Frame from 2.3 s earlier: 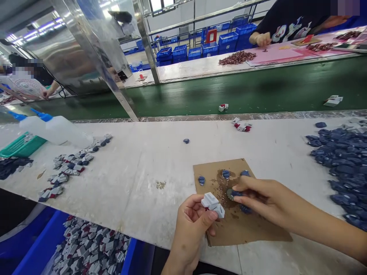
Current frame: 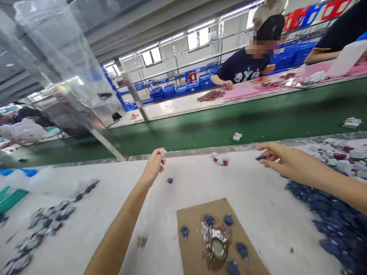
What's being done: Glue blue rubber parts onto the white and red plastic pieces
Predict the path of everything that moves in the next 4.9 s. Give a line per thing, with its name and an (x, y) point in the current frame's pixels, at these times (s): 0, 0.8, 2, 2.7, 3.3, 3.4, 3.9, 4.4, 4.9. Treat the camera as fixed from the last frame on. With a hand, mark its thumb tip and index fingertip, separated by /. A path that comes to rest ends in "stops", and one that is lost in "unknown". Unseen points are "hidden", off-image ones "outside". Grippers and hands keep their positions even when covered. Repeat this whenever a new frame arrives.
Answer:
white and red plastic piece: (162, 153) outside (206, 273) outside (145, 246) (142, 241) (139, 242) (135, 242) (135, 242)
blue rubber part: (261, 158) (212, 264) outside outside (154, 245) (148, 240) (144, 243) (140, 246) (140, 246)
white and red plastic piece: (237, 137) (237, 137) (237, 137) (237, 137) (237, 137) (237, 137) (170, 144) (162, 162) (173, 274)
left hand: (163, 154)/(165, 149) outside outside/(208, 269) outside (153, 247)/(150, 223) (150, 239)/(140, 212) (172, 144)/(169, 141) (160, 161)/(164, 160) outside/(170, 245)
right hand: (263, 160)/(258, 159) (208, 269)/(212, 272) (198, 224)/(185, 237) (198, 217)/(181, 266) (243, 184)/(237, 187) (271, 171)/(269, 174) (283, 165)/(280, 167) (279, 167)/(276, 164) (262, 181)/(262, 185)

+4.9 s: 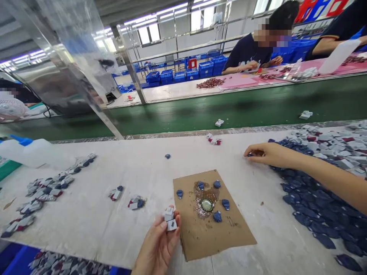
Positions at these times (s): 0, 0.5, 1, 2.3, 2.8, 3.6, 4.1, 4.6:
white and red plastic piece: (170, 218) (178, 213) (174, 218) (183, 227) (143, 202) stops
blue rubber part: (250, 155) (218, 198) (203, 204) (194, 228) (149, 202) stops
white and red plastic piece: (219, 123) (219, 123) (219, 123) (219, 123) (219, 123) (165, 160) (162, 213) (176, 222)
blue rubber part: hidden hidden hidden hidden (271, 156) (220, 182) (213, 202) (206, 206)
left hand: (168, 221)/(167, 202) (182, 213)/(181, 209) (185, 222)/(182, 213) (185, 228)/(184, 212) (167, 143)/(161, 132) (173, 158)/(172, 160) (164, 212)/(171, 207) (187, 227)/(182, 217)
right hand: (247, 155)/(246, 159) (215, 198)/(212, 201) (208, 203)/(212, 211) (202, 229)/(203, 227) (266, 156)/(264, 156) (221, 178)/(214, 182) (211, 203)/(209, 206) (206, 208)/(208, 214)

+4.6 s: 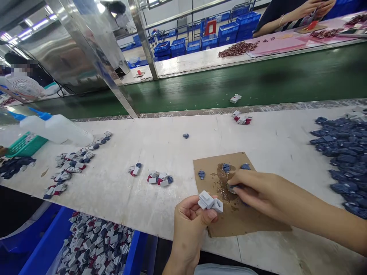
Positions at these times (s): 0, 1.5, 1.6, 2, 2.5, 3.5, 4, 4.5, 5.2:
white and red plastic piece: (210, 202) hidden hidden hidden (155, 165) stops
blue rubber part: (233, 188) hidden hidden hidden (157, 157) stops
white and red plastic piece: (236, 99) (236, 99) (236, 99) (213, 98) (189, 174) (238, 201) (178, 175) hidden hidden
blue rubber part: hidden hidden hidden (290, 165) (233, 186) (249, 205) (178, 184) hidden hidden
white and red plastic piece: (365, 66) (365, 66) (365, 66) (365, 66) (365, 66) (365, 66) (365, 66) (313, 101) (218, 163)
blue rubber part: hidden hidden hidden hidden hidden hidden hidden (309, 153) (250, 179)
left hand: (222, 208)/(210, 196) (199, 112)/(193, 99) (204, 104)/(198, 97) (199, 102)/(196, 106) (186, 175)/(182, 166) (253, 210)/(236, 203) (168, 185)/(170, 165) (262, 89)/(254, 88) (207, 164)/(201, 157)
right hand: (235, 190)/(237, 196) (308, 132)/(307, 142) unknown

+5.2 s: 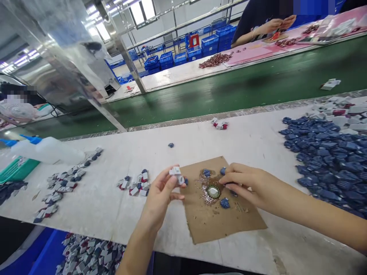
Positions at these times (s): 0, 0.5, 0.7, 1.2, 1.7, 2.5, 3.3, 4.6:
white and red plastic piece: (177, 175) (183, 198) (185, 200) (199, 205) (204, 204) hidden hidden (133, 193)
blue rubber part: (225, 183) (219, 185) (217, 186) (221, 208) (222, 212) hidden hidden (137, 193)
white and red plastic piece: (331, 84) (331, 84) (331, 84) (331, 84) (331, 84) (331, 84) (236, 100) (193, 202)
left hand: (181, 173)/(180, 167) (189, 204)/(185, 197) (191, 203)/(189, 198) (206, 209)/(197, 203) (209, 209)/(203, 204) (166, 137)/(165, 125) (245, 96)/(242, 102) (194, 215)/(192, 201)
right hand: (231, 183)/(220, 187) (222, 192)/(218, 201) (209, 188)/(207, 191) (206, 204)/(211, 212) (205, 210)/(217, 214) (295, 132)/(296, 133) (266, 103)/(265, 98) (208, 194)/(215, 196)

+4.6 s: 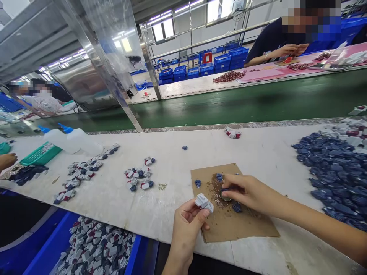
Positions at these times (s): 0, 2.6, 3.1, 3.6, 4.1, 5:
white and red plastic piece: (204, 203) (188, 174) stops
blue rubber part: (225, 191) (187, 169) stops
bunch of white and red plastic pieces: hidden hidden (90, 154) (219, 144) (207, 148) (207, 148)
white and red plastic piece: (358, 111) (358, 111) (358, 111) (358, 111) (239, 119) (224, 192)
left hand: (212, 207)/(207, 198) (86, 159)/(81, 158) (93, 148)/(94, 149) (222, 146)/(219, 146) (215, 143)/(213, 130) (246, 190)/(233, 183)

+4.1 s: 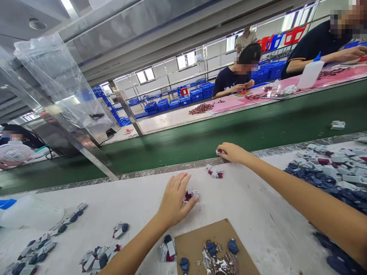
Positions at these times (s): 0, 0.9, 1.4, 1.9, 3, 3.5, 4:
white and red plastic piece: (220, 151) outside outside outside outside outside outside
blue rubber part: hidden (288, 184) (259, 187) outside outside outside outside
left hand: (196, 196)/(193, 177) outside outside outside outside outside outside
right hand: (216, 154)/(217, 153) (277, 184)/(282, 182) (259, 188)/(256, 191) outside outside outside outside

